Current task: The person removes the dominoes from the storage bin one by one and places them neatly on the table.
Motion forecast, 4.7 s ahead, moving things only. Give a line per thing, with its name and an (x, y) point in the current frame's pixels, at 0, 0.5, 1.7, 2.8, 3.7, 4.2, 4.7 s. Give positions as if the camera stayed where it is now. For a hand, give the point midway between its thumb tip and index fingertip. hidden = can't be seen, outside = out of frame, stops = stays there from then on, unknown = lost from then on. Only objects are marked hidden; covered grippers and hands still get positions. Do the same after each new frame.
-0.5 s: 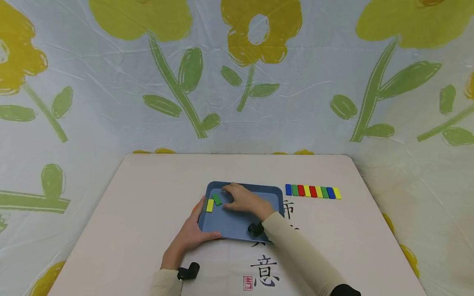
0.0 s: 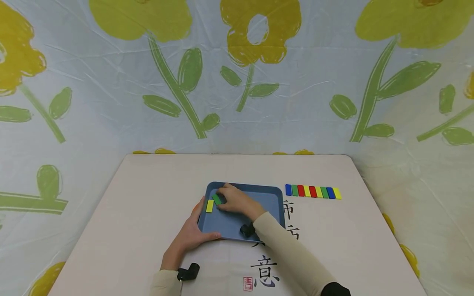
green domino: (217, 199) (221, 199) (280, 185) (338, 194) (343, 193) stops
right hand: (216, 200) (220, 200) (282, 187) (340, 197) (346, 196) (339, 193) (318, 183)

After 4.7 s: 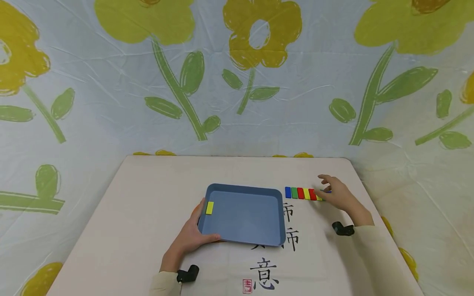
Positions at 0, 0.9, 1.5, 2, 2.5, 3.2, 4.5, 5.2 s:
yellow domino: (210, 208) (210, 208) (210, 208) (210, 208) (211, 207) (214, 205) (244, 193) (286, 187)
right hand: (318, 185) (268, 187) (241, 195) (219, 207) (212, 209) (212, 208) (244, 196) (286, 190)

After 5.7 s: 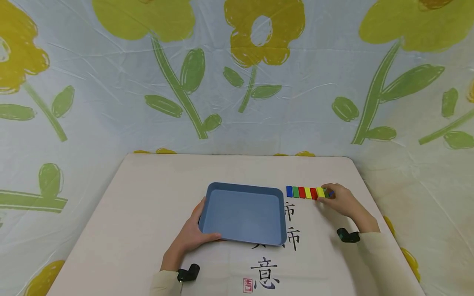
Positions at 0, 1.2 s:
yellow domino: (321, 192) (350, 194)
right hand: (321, 195) (354, 196)

